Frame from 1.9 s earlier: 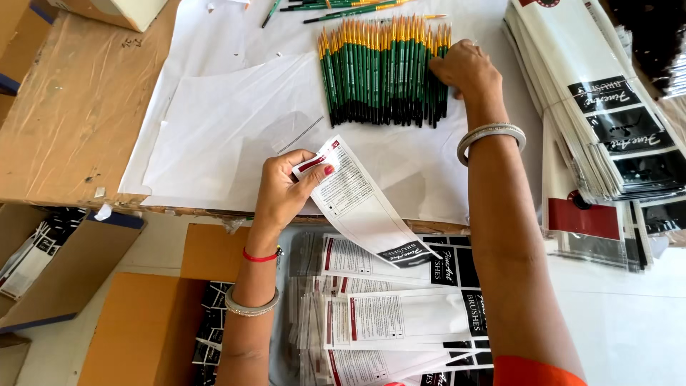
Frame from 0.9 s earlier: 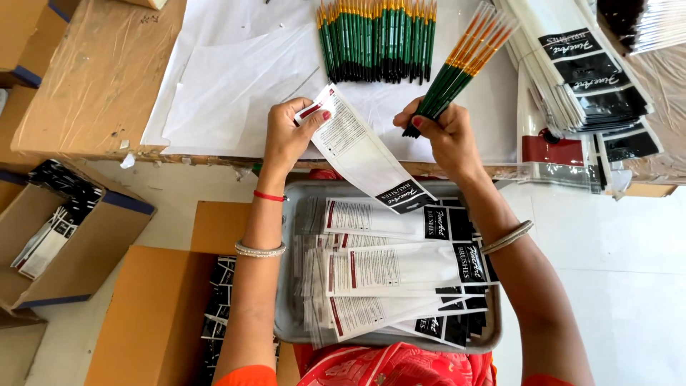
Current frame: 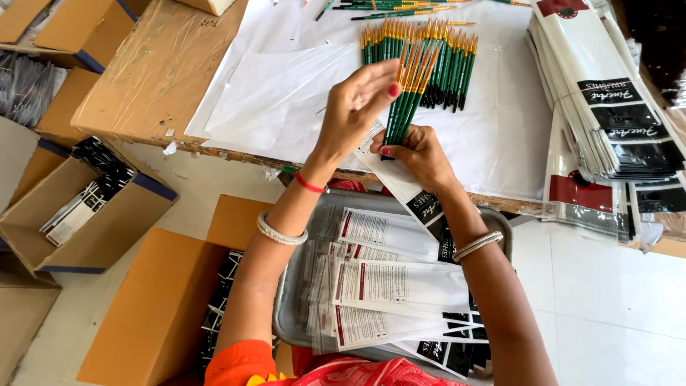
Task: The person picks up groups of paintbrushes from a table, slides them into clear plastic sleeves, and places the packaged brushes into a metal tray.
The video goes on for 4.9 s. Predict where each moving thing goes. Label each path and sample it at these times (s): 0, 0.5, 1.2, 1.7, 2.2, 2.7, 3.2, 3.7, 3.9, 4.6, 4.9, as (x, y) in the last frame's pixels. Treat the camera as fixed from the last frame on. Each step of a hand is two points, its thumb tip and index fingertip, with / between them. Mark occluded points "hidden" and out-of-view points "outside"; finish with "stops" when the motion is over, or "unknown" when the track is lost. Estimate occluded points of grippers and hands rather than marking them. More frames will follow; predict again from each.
bunch of green paintbrushes: (407, 99) (399, 107) (393, 104) (391, 105) (387, 102) (388, 100) (386, 101) (391, 98) (393, 100) (395, 99) (397, 95)
left hand: (388, 81)/(392, 58) (409, 73)/(419, 66) (416, 91)/(416, 80) (409, 84)/(421, 77) (408, 84)/(415, 78) (411, 96)/(411, 84) (403, 86)/(412, 78) (410, 91)/(412, 78) (415, 95)/(412, 79) (409, 99)/(414, 84) (407, 108)/(411, 97)

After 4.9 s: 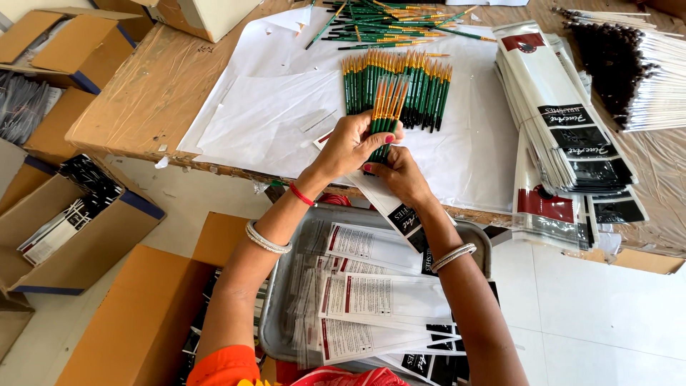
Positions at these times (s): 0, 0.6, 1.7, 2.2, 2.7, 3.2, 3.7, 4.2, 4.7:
printed plastic brush sleeve: (381, 198) (377, 178) (383, 183) (393, 235) (400, 266) (412, 258) (415, 259) (425, 236) (411, 282)
bunch of green paintbrushes: (384, 124) (376, 139) (412, 154) (443, 237) (466, 226) (553, 223) (470, 226) hidden hidden
left hand: (393, 136)/(396, 126) (378, 126)/(384, 126) (378, 145)/(385, 146) (387, 203)/(387, 188) (407, 233)/(417, 201) (413, 240)/(422, 211) (427, 240)/(431, 222) (418, 230)/(420, 217) (413, 253)/(420, 232)
right hand: (370, 167)/(373, 174) (357, 169)/(364, 120) (393, 172)/(413, 170) (412, 247)/(426, 245) (431, 224)/(436, 232) (545, 201)/(506, 226) (491, 159)/(473, 172) (415, 261)/(425, 215) (423, 271)/(419, 263)

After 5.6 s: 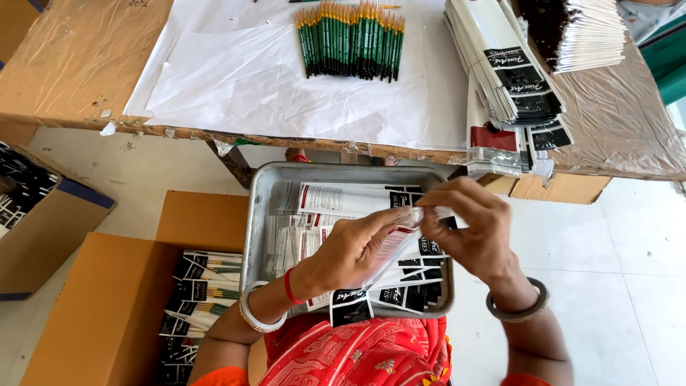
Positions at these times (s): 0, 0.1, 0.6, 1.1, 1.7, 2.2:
printed plastic brush sleeve: (377, 263) (383, 259) (372, 264) (368, 273) (384, 269) (432, 123)
left hand: (393, 236)/(402, 211) (385, 234)/(394, 198) (375, 221)/(379, 202) (353, 235)/(363, 234) (342, 233)/(343, 233) (257, 221)/(256, 212)
right hand: (425, 208)/(423, 200) (504, 196)/(499, 193) (420, 228)/(418, 221) (414, 238)/(411, 239) (385, 278)/(382, 271) (428, 117)/(414, 105)

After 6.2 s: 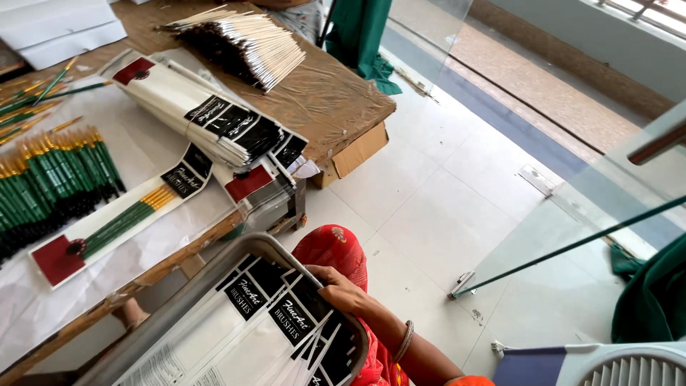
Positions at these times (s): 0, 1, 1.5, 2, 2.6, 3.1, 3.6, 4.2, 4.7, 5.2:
grey metal tray: (225, 338) (267, 376) (253, 385) (246, 383) outside outside stops
printed packet of brushes: hidden hidden (216, 353) (221, 344) (210, 359) outside outside outside outside outside
left hand: (164, 383)/(161, 367) outside outside outside outside outside/(163, 377) outside/(169, 385) outside/(149, 385) outside outside
right hand: (317, 296)/(292, 275) (349, 307)/(332, 293) (267, 325)/(253, 327) (222, 363)/(209, 343) (227, 381)/(207, 372) (219, 380)/(210, 368) outside (301, 294)/(281, 290) (234, 346)/(231, 344) (243, 362)/(235, 362)

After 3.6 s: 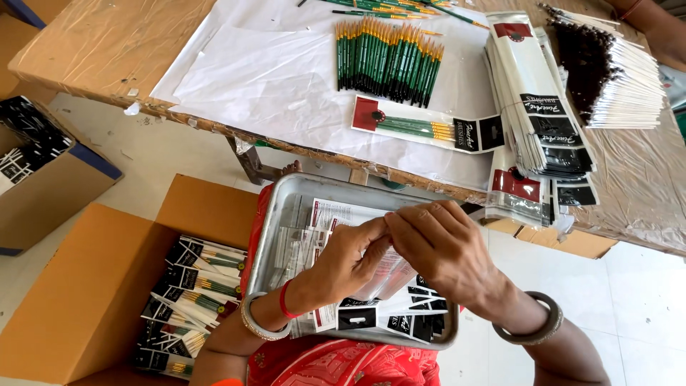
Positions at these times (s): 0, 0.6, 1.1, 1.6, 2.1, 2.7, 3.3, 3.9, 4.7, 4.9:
printed packet of brushes: (381, 273) (386, 278) (377, 284) (375, 287) (479, 236) (412, 140) stops
printed packet of brushes: (386, 263) (386, 263) (386, 263) (386, 263) (386, 263) (383, 273) (404, 276) (387, 284) (386, 280) (383, 286)
left hand: (393, 241)/(399, 232) (384, 252)/(393, 218) (375, 251)/(375, 245) (369, 263)/(373, 257) (320, 239)/(323, 244) (311, 249)/(317, 242) (319, 258)/(331, 236) (391, 249)/(399, 228) (379, 260)/(392, 244) (373, 265)/(374, 257)
right hand: (393, 233)/(392, 213) (484, 277)/(476, 258) (424, 252)/(423, 249) (417, 267)/(415, 261) (453, 215)/(463, 188) (374, 279)/(375, 251) (387, 297)/(388, 288) (400, 250)/(402, 228) (426, 265)/(426, 251) (425, 265)/(428, 263)

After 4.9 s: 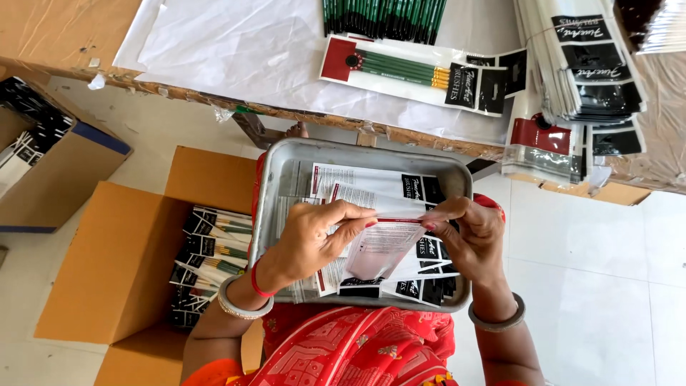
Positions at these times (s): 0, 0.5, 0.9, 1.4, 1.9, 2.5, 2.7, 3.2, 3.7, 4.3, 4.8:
printed packet of brushes: (377, 252) (372, 253) (511, 241) (412, 69) stops
printed packet of brushes: (386, 204) (386, 204) (386, 204) (397, 211) (413, 220) (370, 241) (371, 245) (364, 231) (364, 243) (363, 241) (483, 166)
left hand: (369, 227)/(369, 219) (362, 237)/(363, 231) (320, 218)/(330, 219) (306, 214)/(313, 213) (303, 215)/(309, 178) (380, 200)/(386, 179) (387, 208)/(397, 197) (366, 200)/(378, 167) (355, 210)/(353, 201) (351, 218)/(344, 207) (301, 220)/(302, 220)
right hand: (430, 223)/(433, 221) (430, 239)/(431, 229) (466, 219)/(466, 195) (390, 219)/(396, 193) (390, 239)/(393, 221) (390, 196)/(382, 172) (390, 191)/(389, 175) (503, 202)/(493, 189) (418, 202)/(419, 202) (415, 208)/(419, 206) (472, 153)/(480, 123)

